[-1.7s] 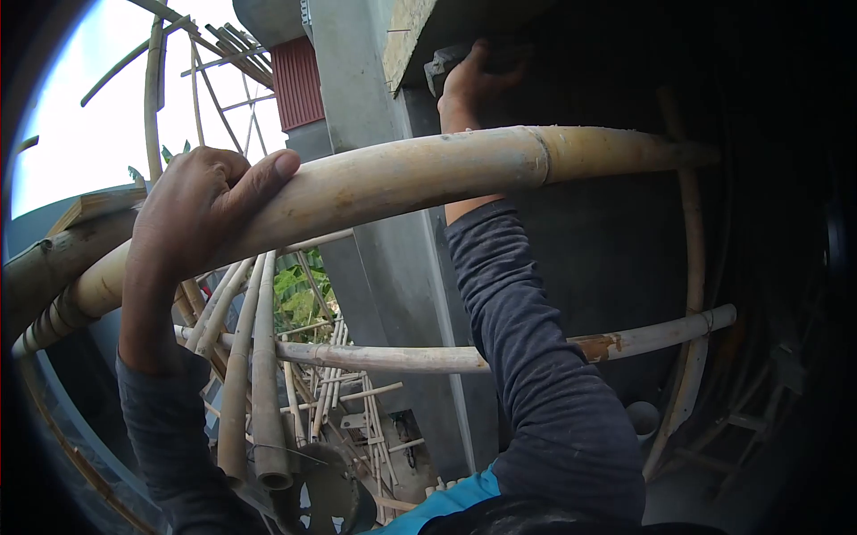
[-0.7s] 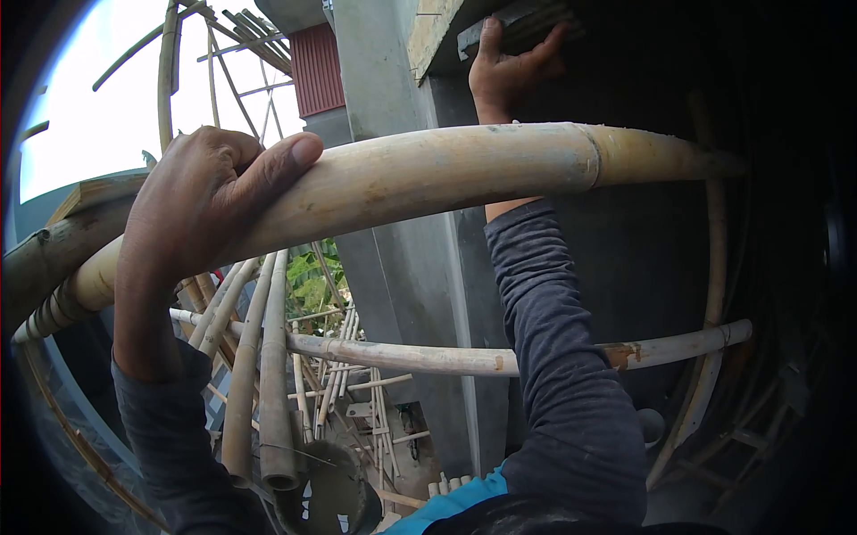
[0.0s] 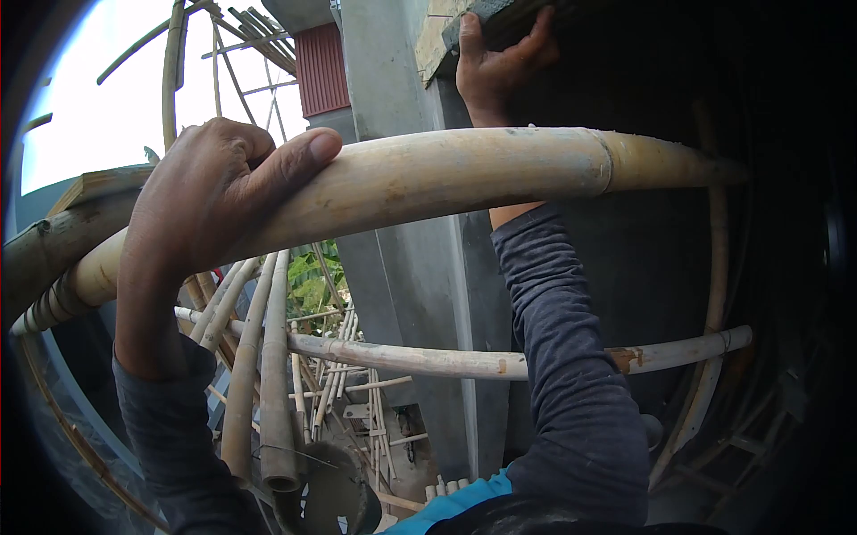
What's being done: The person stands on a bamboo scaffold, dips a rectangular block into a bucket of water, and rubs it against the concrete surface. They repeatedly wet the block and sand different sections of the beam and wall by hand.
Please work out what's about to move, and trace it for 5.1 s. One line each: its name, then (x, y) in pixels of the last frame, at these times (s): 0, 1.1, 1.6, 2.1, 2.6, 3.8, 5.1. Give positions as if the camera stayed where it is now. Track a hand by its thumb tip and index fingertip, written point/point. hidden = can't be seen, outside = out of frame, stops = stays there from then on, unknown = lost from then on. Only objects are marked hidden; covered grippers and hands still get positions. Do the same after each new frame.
gray rectangular sanding block: (498, 15) hidden hidden (498, 9) (474, 20) (553, 53) hidden
left hand: (324, 148)/(263, 195) (336, 149)/(267, 199) (333, 146)/(265, 198) (332, 150)/(266, 196) (333, 149)/(263, 196) (335, 163)/(268, 190) (236, 124)/(211, 160)
right hand: (484, 14)/(569, 14) outside outside outside/(563, 27) (422, 36)/(522, 22) (536, 40)/(608, 55) (481, 32)/(527, 58)

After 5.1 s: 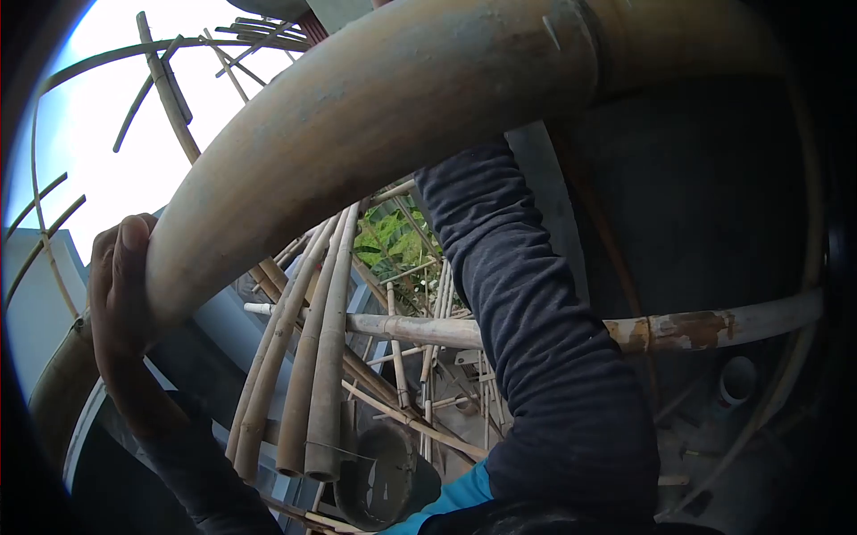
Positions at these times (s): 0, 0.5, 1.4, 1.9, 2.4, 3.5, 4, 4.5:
gray rectangular sanding block: hidden (337, 17) (337, 26) (344, 17) hidden (388, 6) hidden hidden
left hand: (126, 219)/(150, 234) (125, 242)/(132, 238) (146, 267)/(136, 245) (149, 244)/(142, 231) (152, 232)/(150, 214) (210, 319)/(208, 276) unknown

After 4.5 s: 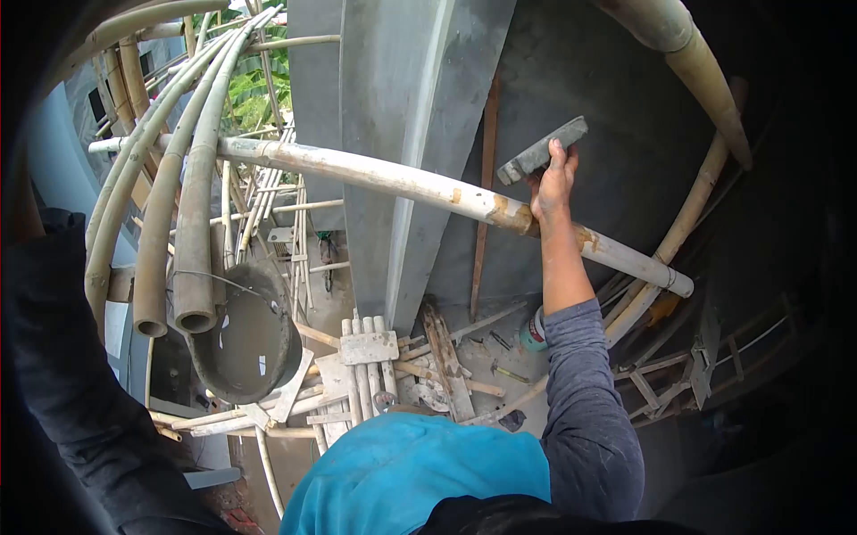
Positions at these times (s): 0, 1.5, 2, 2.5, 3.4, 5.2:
gray rectangular sanding block: hidden (563, 165) (510, 337) (505, 385) (497, 440) hidden

